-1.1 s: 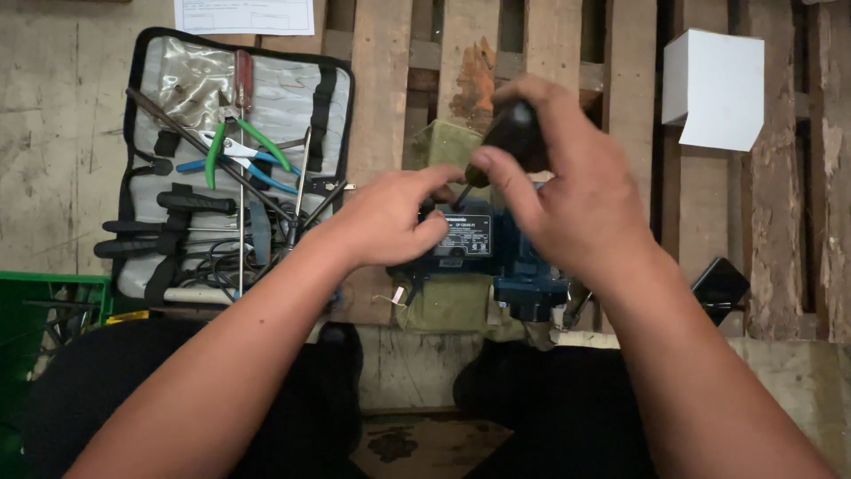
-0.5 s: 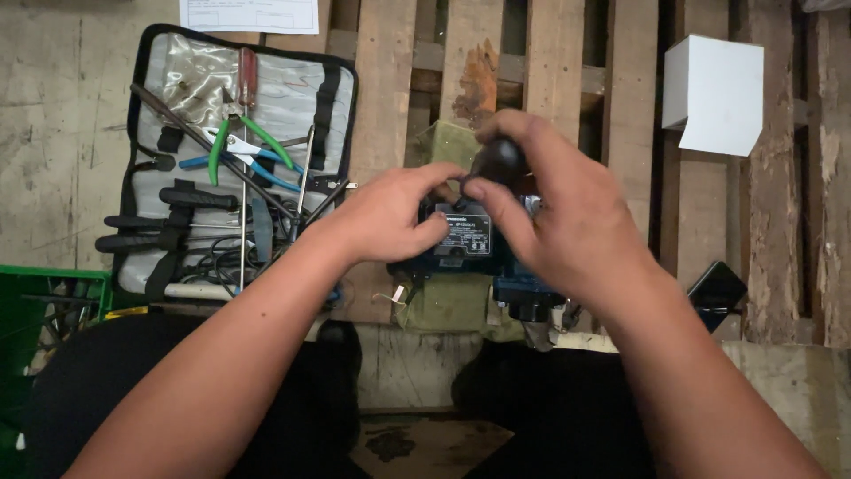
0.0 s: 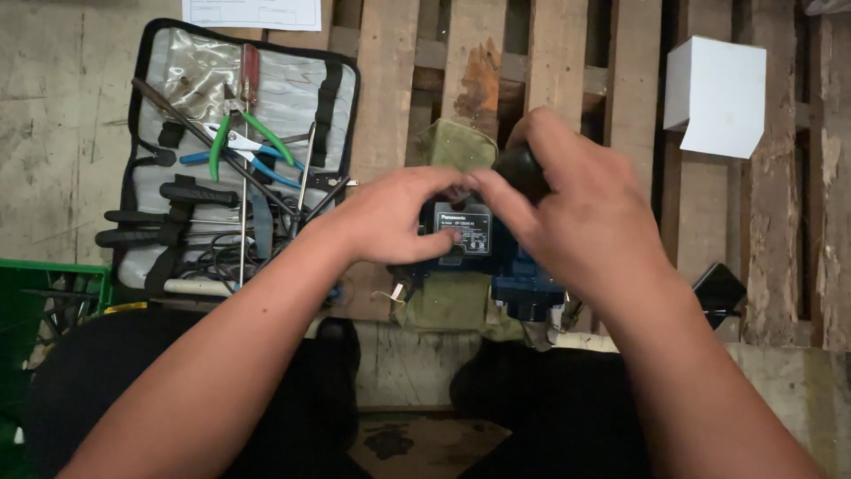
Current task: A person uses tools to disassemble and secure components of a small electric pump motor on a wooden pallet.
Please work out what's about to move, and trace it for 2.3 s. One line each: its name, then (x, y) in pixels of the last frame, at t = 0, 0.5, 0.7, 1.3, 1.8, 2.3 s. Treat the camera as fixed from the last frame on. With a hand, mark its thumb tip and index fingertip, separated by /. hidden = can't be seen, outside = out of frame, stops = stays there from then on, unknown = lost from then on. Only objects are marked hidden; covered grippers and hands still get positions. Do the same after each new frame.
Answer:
black-handled screwdriver: (512, 172) (477, 166) (484, 168) (505, 170) (504, 172) (500, 178)
left hand: (457, 236)/(474, 183) (461, 202)/(451, 209) (472, 211)/(466, 203) (471, 208)/(481, 194) (469, 212)/(476, 200) (470, 209)/(473, 193)
right hand: (476, 185)/(520, 167) (488, 196)/(458, 120) (486, 185)/(475, 133) (467, 193)/(499, 141) (470, 188)/(497, 143) (464, 195)/(477, 144)

